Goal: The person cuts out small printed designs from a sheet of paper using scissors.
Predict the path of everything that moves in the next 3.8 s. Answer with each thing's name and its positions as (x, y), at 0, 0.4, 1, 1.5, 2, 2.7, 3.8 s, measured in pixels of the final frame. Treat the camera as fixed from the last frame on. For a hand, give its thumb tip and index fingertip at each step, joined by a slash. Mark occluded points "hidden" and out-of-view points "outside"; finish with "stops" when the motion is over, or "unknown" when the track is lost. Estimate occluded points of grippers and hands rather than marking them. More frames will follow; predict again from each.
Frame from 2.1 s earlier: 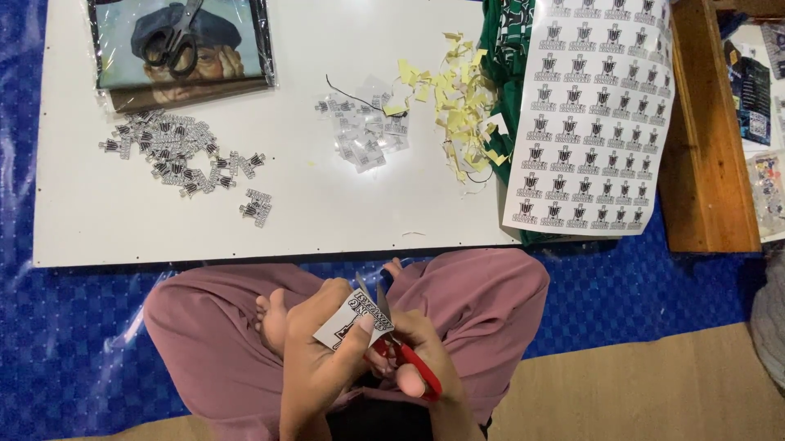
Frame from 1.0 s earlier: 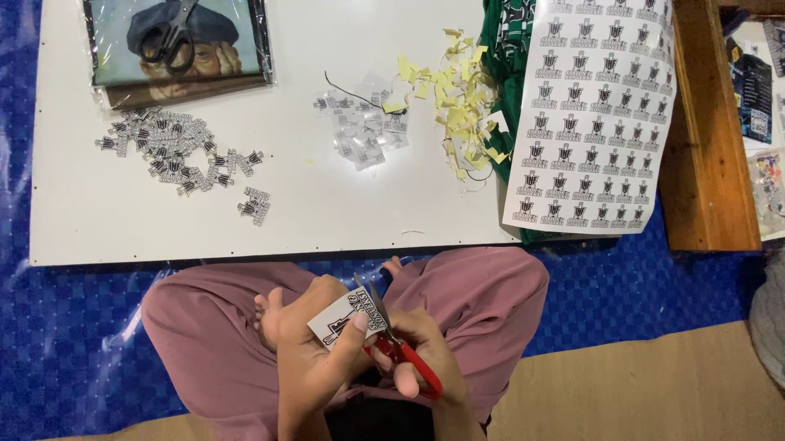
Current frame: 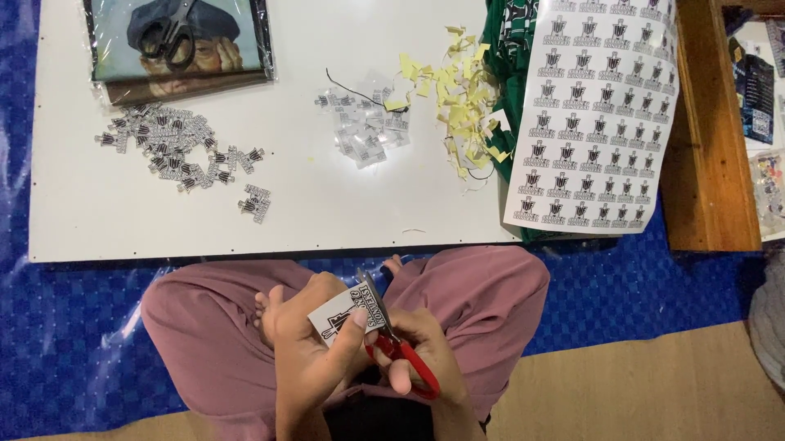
red-handled scissors: (392, 337) (415, 310) (435, 293) (397, 347) (403, 346) (402, 351) (395, 353)
small printed logo paper piece: (347, 315) (338, 302) (354, 309) (355, 304) (366, 319) (367, 325) (365, 331)
left hand: (362, 315)/(354, 324) (357, 302)/(362, 311) (360, 318)/(362, 299) (366, 315)/(361, 308) (376, 330)/(376, 319) (376, 338)/(378, 321) (376, 336)/(369, 340)
right hand: (398, 373)/(375, 351) (414, 339)/(392, 265) (412, 317)/(400, 269) (405, 403)/(349, 312) (409, 384)/(372, 313) (397, 382)/(372, 317) (393, 401)/(367, 333)

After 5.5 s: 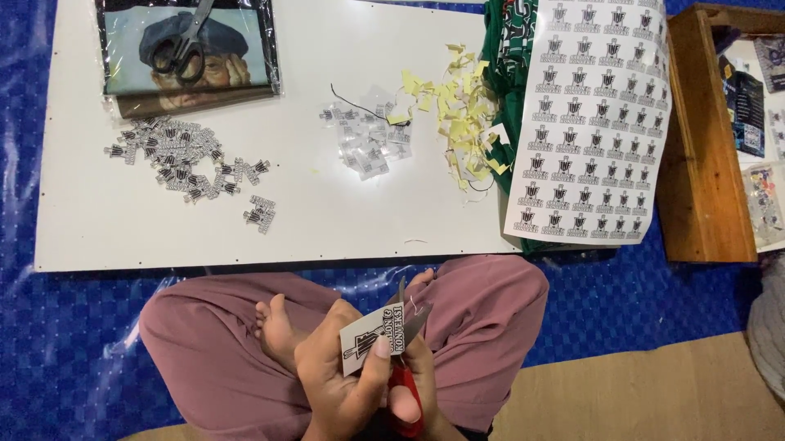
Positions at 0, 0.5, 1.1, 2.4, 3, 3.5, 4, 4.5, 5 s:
small printed logo paper piece: (373, 337) (366, 335) (366, 336) (368, 339) (364, 340) (368, 341) (372, 340) (360, 346) (358, 342)
left hand: (382, 342)/(378, 349) (379, 341)/(377, 341) (373, 343)/(371, 343) (381, 347)/(382, 348) (372, 348)/(370, 352) (381, 350)/(377, 357) (382, 353)/(378, 364) (372, 351)/(371, 362) (366, 347)/(370, 350)

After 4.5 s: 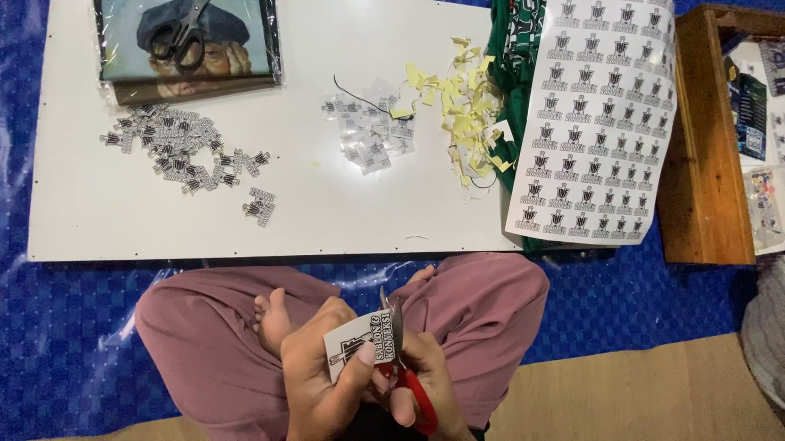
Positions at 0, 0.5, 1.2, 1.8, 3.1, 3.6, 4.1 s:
right hand: (406, 409)/(373, 369) (407, 409)/(368, 363) (409, 402)/(373, 362) (406, 403)/(370, 361) (413, 402)/(370, 355) (416, 404)/(373, 349) (400, 401)/(373, 361)

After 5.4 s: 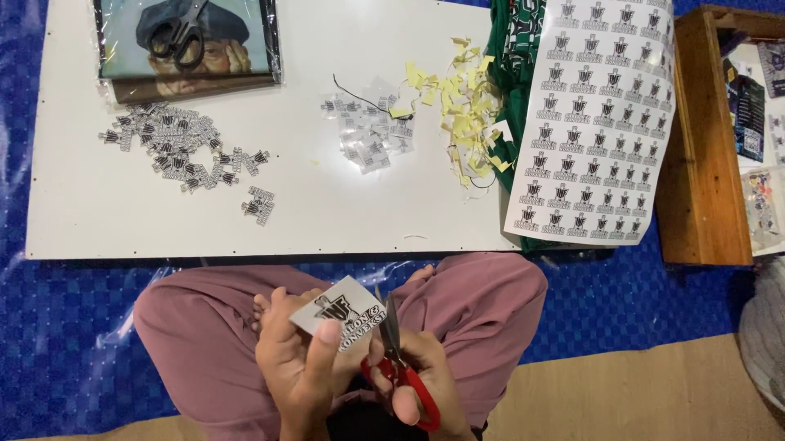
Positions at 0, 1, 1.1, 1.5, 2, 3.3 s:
red-handled scissors: (396, 359) (384, 297) (383, 297) (386, 302) (386, 310) (384, 318)
small printed logo paper piece: (340, 314) (347, 250) (346, 251) (348, 259) (346, 263) (353, 259)
left hand: (335, 326)/(336, 322) (360, 267)/(373, 273) (362, 268)/(375, 270) (364, 276)/(377, 287) (361, 282)/(371, 287) (358, 281)/(369, 275)
right hand: (410, 404)/(375, 368) (375, 318)/(360, 275) (390, 332)/(361, 275) (375, 321)/(361, 285) (389, 343)/(362, 307) (373, 331)/(361, 316)

